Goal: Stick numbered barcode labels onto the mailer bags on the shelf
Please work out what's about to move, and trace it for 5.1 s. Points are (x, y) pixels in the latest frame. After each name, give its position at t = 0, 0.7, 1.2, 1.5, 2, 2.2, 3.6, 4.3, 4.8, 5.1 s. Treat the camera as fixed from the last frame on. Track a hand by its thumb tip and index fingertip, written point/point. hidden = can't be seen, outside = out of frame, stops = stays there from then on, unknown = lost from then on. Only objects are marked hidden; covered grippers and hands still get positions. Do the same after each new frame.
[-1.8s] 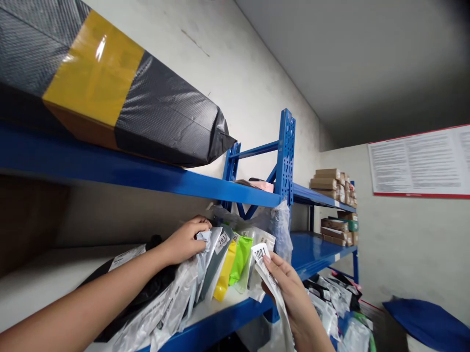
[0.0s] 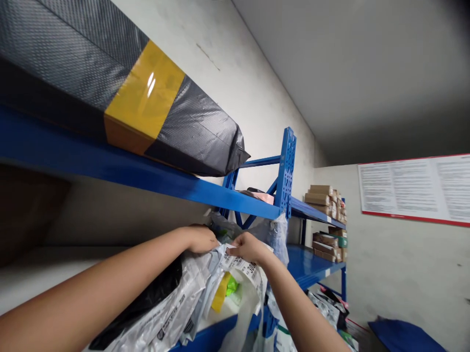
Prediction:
strip of numbered barcode labels: (250, 277) (245, 280) (245, 285) (248, 299) (252, 306) (260, 295) outside (226, 346) (225, 350) (230, 349)
pale blue-grey mailer bag: (210, 288) (207, 297) (205, 300) (205, 301) (208, 300) (208, 298) (221, 255) stops
white mailer bag with black logo: (180, 306) (179, 311) (176, 316) (175, 321) (175, 321) (175, 321) (190, 293) (181, 309) stops
translucent white mailer bag: (143, 328) (139, 341) stops
left hand: (219, 249)/(213, 257) (217, 273)/(217, 259) (209, 254)/(216, 254) (218, 254)/(215, 259) (219, 252)/(218, 251) (218, 251)/(218, 241) (213, 310)/(217, 305) (211, 310)/(210, 300) (209, 296)/(211, 298) (213, 290)/(215, 308)
right hand: (224, 253)/(237, 253) (229, 247)/(226, 249) (221, 248)/(234, 256) (224, 251)/(229, 260) (226, 262)/(241, 268) (238, 256)/(262, 269) (225, 260)/(218, 257) (222, 291)/(215, 296) (220, 292)/(218, 289) (220, 282)/(219, 287)

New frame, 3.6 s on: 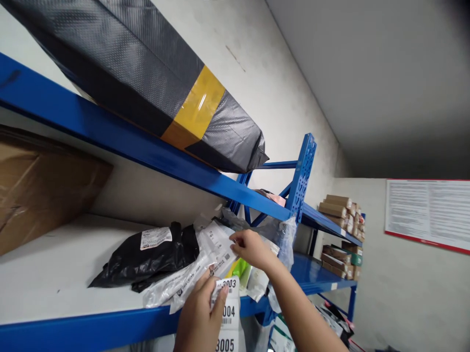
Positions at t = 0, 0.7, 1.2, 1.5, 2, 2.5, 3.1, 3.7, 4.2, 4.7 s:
strip of numbered barcode labels: (228, 317) (230, 312) (229, 315) (233, 315) (232, 317) (233, 315) (241, 317) (240, 329) (227, 320) (224, 319)
white mailer bag with black logo: (202, 269) (195, 278) (195, 278) (195, 278) (195, 278) (195, 278) (195, 278) (200, 280) (195, 280) (197, 276)
left hand: (222, 283)/(224, 282) (219, 284)/(218, 278) (219, 272)/(219, 276) (223, 267)/(222, 284) (223, 268)/(220, 286) (227, 268)/(223, 282) (232, 266)/(222, 261) (230, 282)/(226, 298) (216, 282)/(210, 272) (209, 273)/(206, 274)
right hand: (234, 247)/(228, 244) (231, 269)/(224, 272) (229, 270)/(227, 268) (229, 263)/(228, 267) (230, 261)/(228, 263) (229, 262)/(226, 263) (236, 261)/(231, 263) (228, 258)/(225, 248) (214, 261)/(209, 257) (212, 278)/(217, 274)

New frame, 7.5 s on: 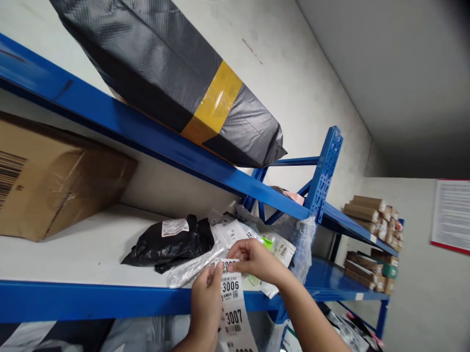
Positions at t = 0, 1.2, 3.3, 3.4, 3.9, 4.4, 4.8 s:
strip of numbered barcode labels: (233, 308) (233, 305) (221, 325) (217, 322) (218, 306) (226, 312) (223, 309)
left hand: (226, 257)/(224, 276) (222, 254)/(223, 262) (219, 299)/(203, 326) (218, 295)/(205, 316) (221, 265)/(216, 280) unknown
right hand: (222, 271)/(227, 260) (220, 254)/(220, 253) (218, 258)/(212, 234) (218, 258)/(213, 239) (221, 257)/(221, 266) (216, 260)/(214, 262) (211, 258)/(211, 258)

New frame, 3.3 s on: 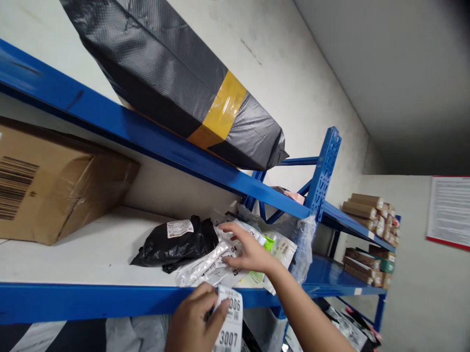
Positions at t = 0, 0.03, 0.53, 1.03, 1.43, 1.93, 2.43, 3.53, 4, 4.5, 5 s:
strip of numbered barcode labels: (229, 321) (225, 318) (226, 303) (233, 309) (230, 306) (218, 321) (195, 319) (217, 289) (215, 287) (215, 283) (213, 271)
translucent white mailer bag: (204, 265) (204, 265) (198, 270) (198, 270) (198, 270) (199, 272) (214, 264) (228, 258) stops
left hand: (227, 296)/(212, 322) (225, 292)/(214, 312) (227, 264)/(222, 279) unknown
right hand: (223, 258)/(217, 234) (223, 258)/(218, 239) (227, 256)/(227, 265) (221, 259)/(220, 261) (215, 257)/(216, 257) (214, 261)/(215, 259) (214, 246)/(214, 244) (207, 256)/(211, 250) (200, 247)/(203, 244) (203, 246)/(207, 242) (192, 236)/(198, 233)

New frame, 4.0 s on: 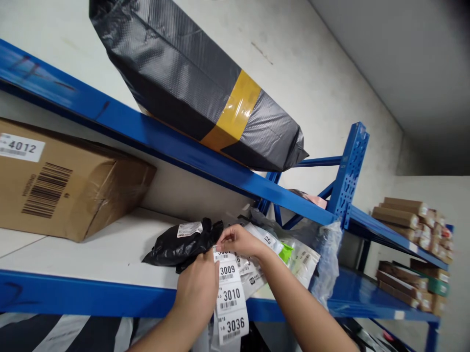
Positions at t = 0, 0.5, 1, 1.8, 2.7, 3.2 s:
strip of numbered barcode labels: (230, 295) (230, 291) (227, 278) (219, 294) (222, 292) (225, 290)
left hand: (213, 261)/(213, 254) (216, 254)/(218, 259) (216, 249)/(218, 267) (221, 302)/(217, 254) (216, 274)/(223, 277) (216, 255)/(210, 278)
right hand: (213, 252)/(216, 249) (217, 251)/(221, 247) (205, 240)/(211, 236) (213, 250)/(212, 249) (232, 261)/(225, 257) (215, 259)/(219, 262)

